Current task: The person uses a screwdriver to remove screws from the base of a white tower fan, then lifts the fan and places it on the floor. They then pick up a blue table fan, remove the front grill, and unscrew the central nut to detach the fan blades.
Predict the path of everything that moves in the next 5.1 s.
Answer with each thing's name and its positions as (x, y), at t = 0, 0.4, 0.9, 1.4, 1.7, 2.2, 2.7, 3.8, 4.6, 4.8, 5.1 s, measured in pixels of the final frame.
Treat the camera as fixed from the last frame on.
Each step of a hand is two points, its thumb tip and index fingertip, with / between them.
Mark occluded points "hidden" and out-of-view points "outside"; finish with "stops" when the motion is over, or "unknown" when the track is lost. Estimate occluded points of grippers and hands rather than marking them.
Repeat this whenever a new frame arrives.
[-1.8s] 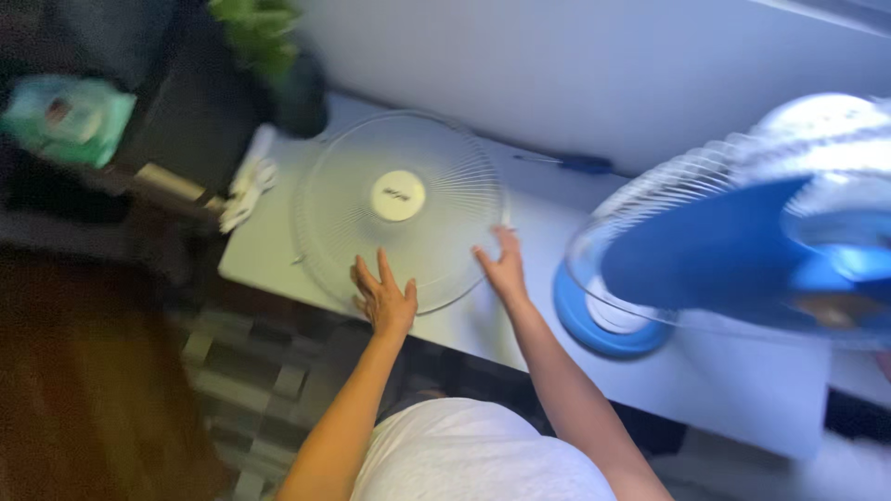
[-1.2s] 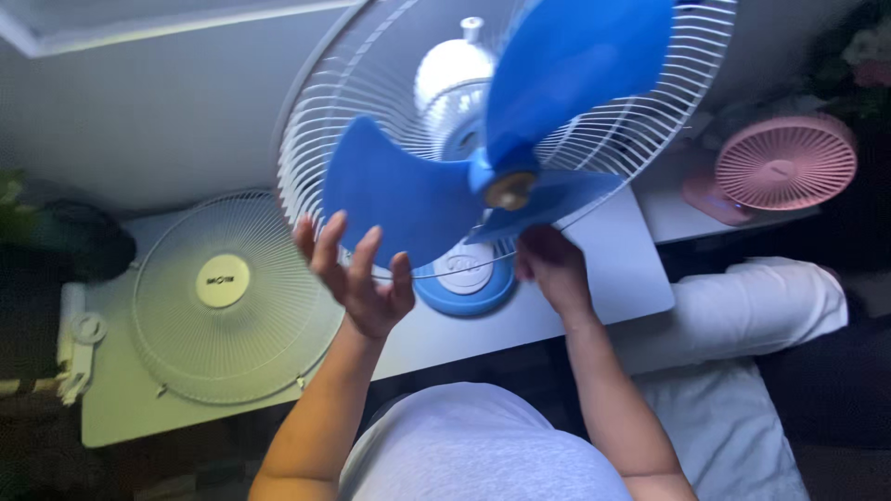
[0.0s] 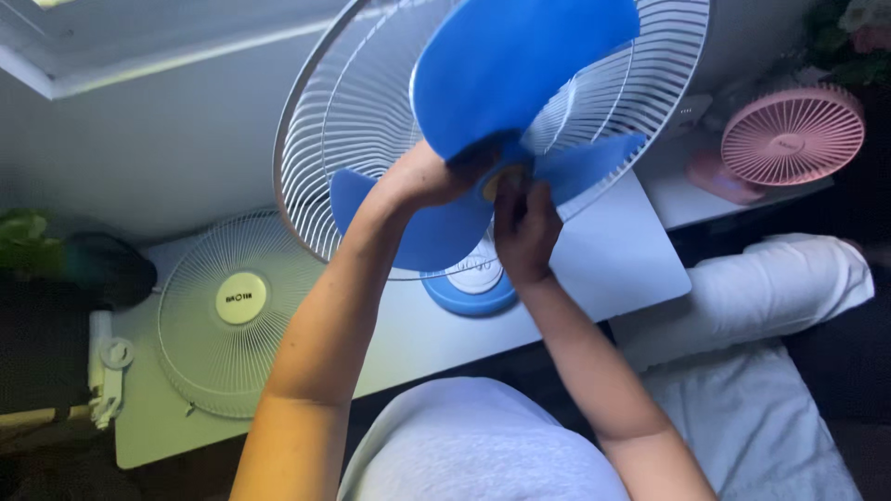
left hand: (498, 155)/(513, 136) (500, 153)/(507, 139) (499, 149)/(505, 141) (494, 154)/(507, 135) (492, 157)/(505, 139) (486, 159)/(501, 134) (498, 160)/(510, 140) (479, 156)/(489, 131) (476, 151)/(485, 128) (477, 147)/(487, 124) (471, 155)/(476, 137)
right hand: (508, 185)/(518, 198) (499, 187)/(514, 190) (488, 199)/(519, 183) (502, 184)/(507, 193) (490, 202)/(518, 192) (486, 197)/(514, 197) (495, 198)/(526, 183) (487, 186)/(497, 194) (493, 181)/(503, 167) (511, 184)/(513, 175) (499, 185)/(503, 180)

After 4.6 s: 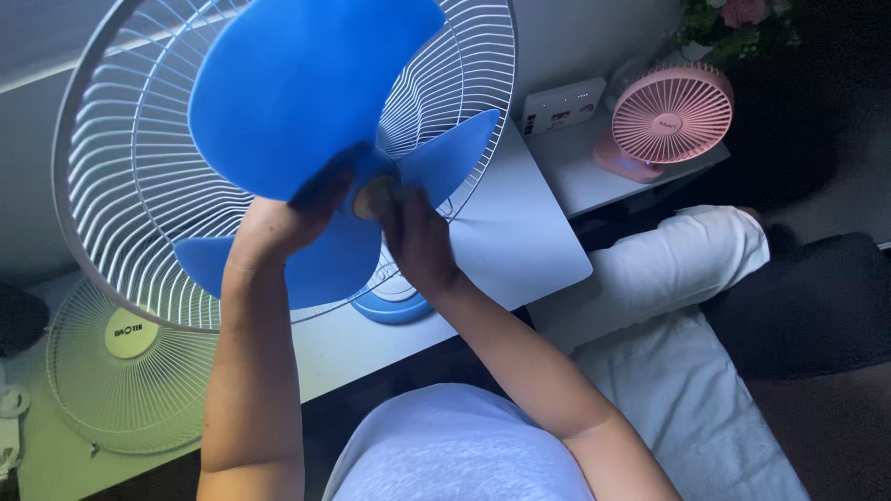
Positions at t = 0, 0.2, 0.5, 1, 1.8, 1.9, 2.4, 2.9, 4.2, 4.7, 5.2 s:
cream blade cap nut: (374, 198) (375, 200) (369, 204) (376, 214) (381, 217) (380, 218) (382, 225) (380, 221) (374, 218) (363, 215) (372, 213)
blue three-blade fan propeller: (369, 182) (367, 185) (363, 190) (367, 200) (370, 203) (369, 203) (367, 210) (364, 204) (353, 204) stops
left hand: (347, 176)/(354, 150) (345, 173)/(352, 148) (341, 182)/(345, 162) (344, 191)/(354, 164) (352, 191)/(362, 164) (353, 191)/(363, 165) (348, 195)/(358, 172) (345, 194)/(355, 171) (340, 192)/(344, 168) (348, 180)/(334, 166) (346, 180)/(329, 170)
right hand: (380, 200)/(387, 186) (397, 202)/(396, 194) (384, 205)/(386, 201) (387, 218)/(390, 209) (393, 230)/(406, 219) (389, 235)/(398, 223) (391, 222)/(407, 224) (377, 245)/(396, 223) (364, 224)/(392, 198) (370, 235)/(376, 217) (372, 220)/(382, 201)

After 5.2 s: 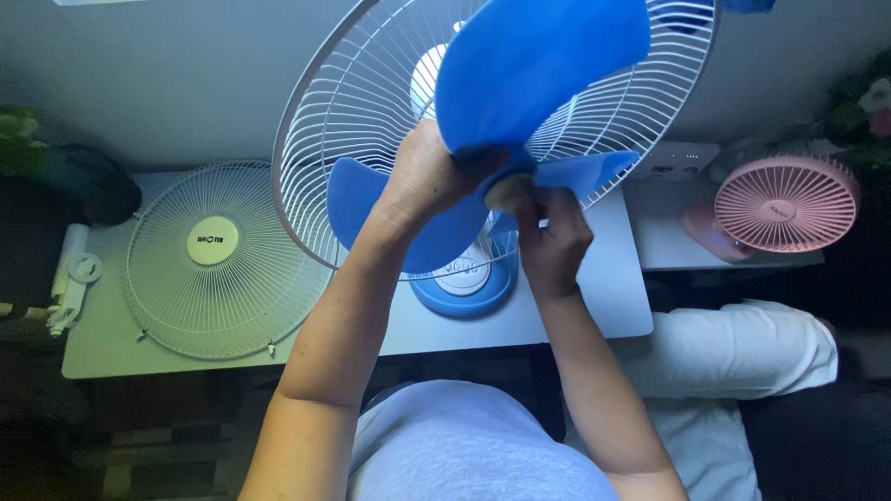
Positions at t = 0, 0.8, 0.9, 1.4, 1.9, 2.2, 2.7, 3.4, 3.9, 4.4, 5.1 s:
cream blade cap nut: (508, 192) (526, 183) (527, 184) (531, 185) (515, 195) (496, 199) (492, 189) (487, 191) (495, 188) (500, 301) (380, 303)
blue three-blade fan propeller: (505, 174) (520, 158) (519, 156) (520, 158) (504, 167) (493, 170) (492, 165) (484, 168) (481, 165) (493, 168) (515, 185)
left hand: (508, 152)/(489, 138) (503, 217)/(513, 172) (504, 203)/(521, 156) (518, 207)/(551, 179) (511, 209)/(515, 187) (508, 210)/(478, 183) (497, 211)/(486, 193) (500, 205)/(474, 187) (494, 198)/(489, 172) (508, 314)/(484, 290) (429, 307)/(420, 302)
right hand: (504, 199)/(524, 183) (513, 182)/(530, 181) (514, 181)/(531, 184) (521, 206)/(548, 180) (523, 209)/(533, 201) (513, 210)/(518, 208) (505, 210)/(512, 211) (502, 208)/(508, 210) (500, 209)/(505, 208) (500, 205)/(521, 200) (527, 212)/(542, 212)

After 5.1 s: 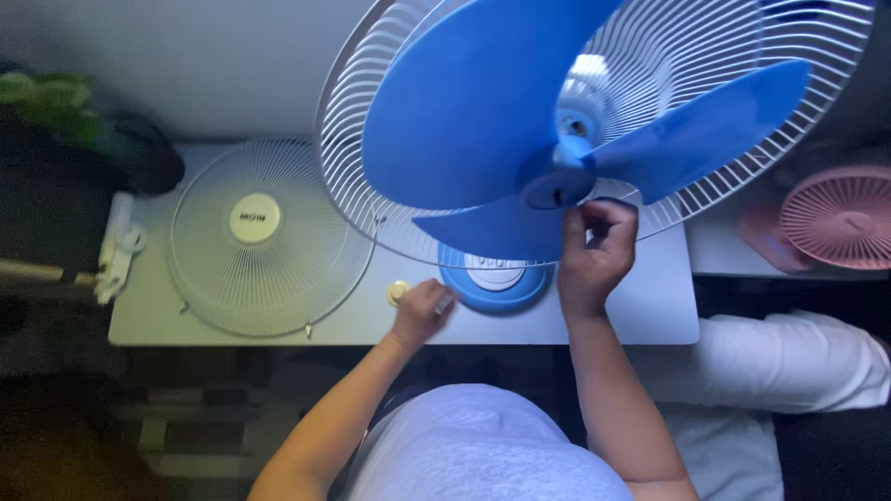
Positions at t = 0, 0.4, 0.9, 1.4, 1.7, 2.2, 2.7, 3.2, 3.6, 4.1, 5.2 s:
blue three-blade fan propeller: (558, 178) (565, 175) (553, 168) (567, 166) (561, 171) (564, 173) (557, 179) (558, 172) (556, 177) (549, 196) (212, 307)
blue and white table fan with rear grille: (574, 128) (574, 128) (574, 128) (574, 128) (574, 128) (574, 128) (574, 128) (574, 128) (571, 121) (557, 128) (531, 155)
left hand: (454, 296)/(445, 290) (557, 225)/(544, 180) (563, 209)/(545, 128) (566, 200)/(555, 142) (569, 206)/(554, 144) (561, 222)/(549, 152) (573, 207)/(557, 154) (570, 186)/(552, 141) (561, 193)/(554, 152) (553, 208)/(550, 174) (195, 317)/(193, 311)
right hand: (568, 208)/(584, 209) (560, 209)/(565, 185) (573, 192)/(598, 168) (568, 192)/(615, 138) (573, 202)/(598, 138) (562, 203)/(599, 139) (557, 194)/(599, 153) (680, 168)/(709, 147) (760, 99)/(832, 68) (789, 67)/(789, 97) (478, 247)/(475, 243)

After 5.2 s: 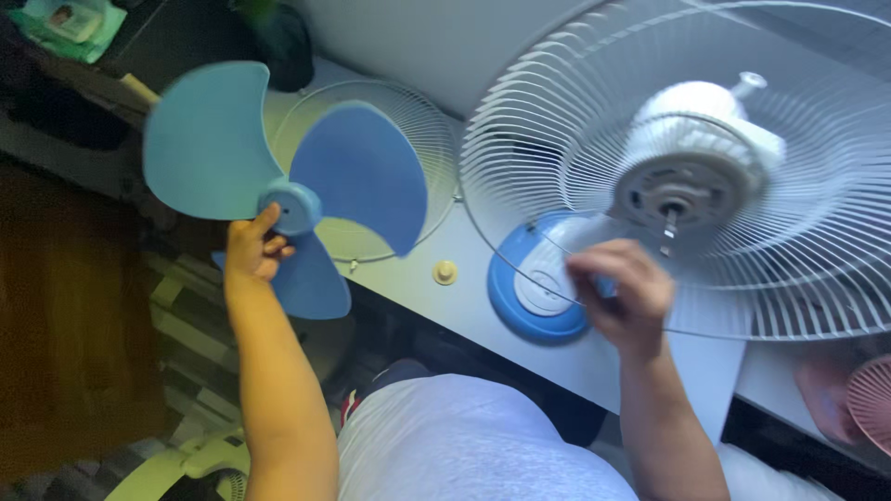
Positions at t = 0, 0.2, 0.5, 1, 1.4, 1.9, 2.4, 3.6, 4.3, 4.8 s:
blue three-blade fan propeller: (290, 209) (300, 192) (342, 168) (361, 172) (340, 162) stops
blue and white table fan with rear grille: (678, 188) (678, 188) (678, 188) (678, 188) (678, 188) (678, 188) (678, 188) (666, 201) (669, 203) (674, 217)
gray round grille lock nut: (677, 198) (677, 198) (677, 198) (677, 198) (677, 198) (677, 198) (679, 203) (669, 203) (671, 210) (679, 226)
left hand: (276, 210)/(273, 204) (290, 190)/(289, 195) (336, 165)/(334, 170) (351, 177)/(351, 174) (355, 166)/(345, 150) (575, 227)/(588, 197) (550, 188)/(552, 144) (479, 172)/(499, 108) (474, 180)/(494, 118) (484, 205)/(467, 164)
right hand: (575, 269)/(579, 263) (457, 281)/(450, 267) (392, 266)/(390, 253) (381, 256)/(381, 241) (460, 253)/(463, 240) (636, 279)/(706, 279) (631, 200)/(686, 221) (622, 208)/(656, 203) (619, 210)/(685, 219) (639, 262)/(711, 260)

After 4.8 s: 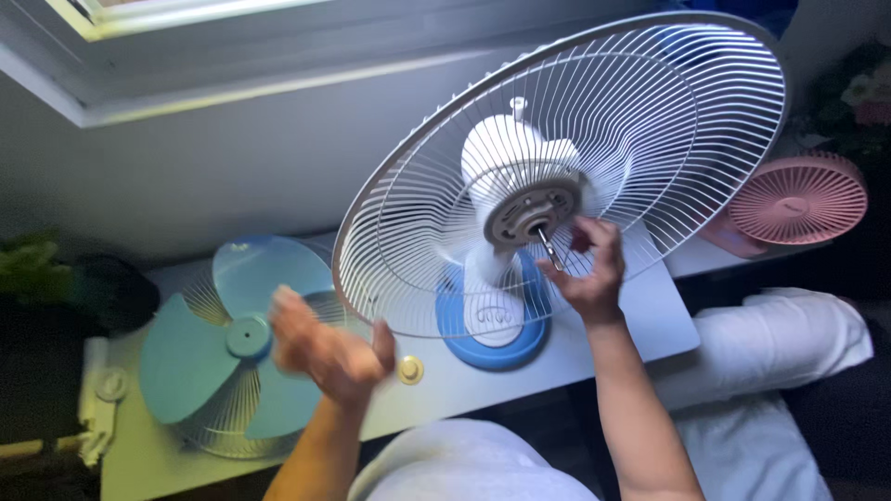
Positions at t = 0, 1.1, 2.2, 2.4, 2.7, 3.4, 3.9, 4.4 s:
blue and white table fan with rear grille: (529, 209) (515, 219) (515, 219) (515, 219) (518, 214) (511, 219) stops
gray round grille lock nut: (535, 217) (535, 217) (519, 227) (518, 227) (510, 223) (497, 230) (505, 227) (506, 229)
left hand: (389, 320)/(350, 314) (546, 245)/(496, 235) (514, 218)/(483, 259) (514, 223)/(483, 258) (514, 239)/(492, 248) (490, 243)/(466, 249) (487, 217)/(480, 235) (493, 226)/(483, 228)
right hand: (534, 257)/(576, 220) (709, 198)/(660, 152) (701, 219)/(665, 178) (698, 217)/(663, 176) (696, 213)/(661, 174) (676, 220)/(652, 181) (671, 212)/(652, 176) (665, 216)/(654, 180)

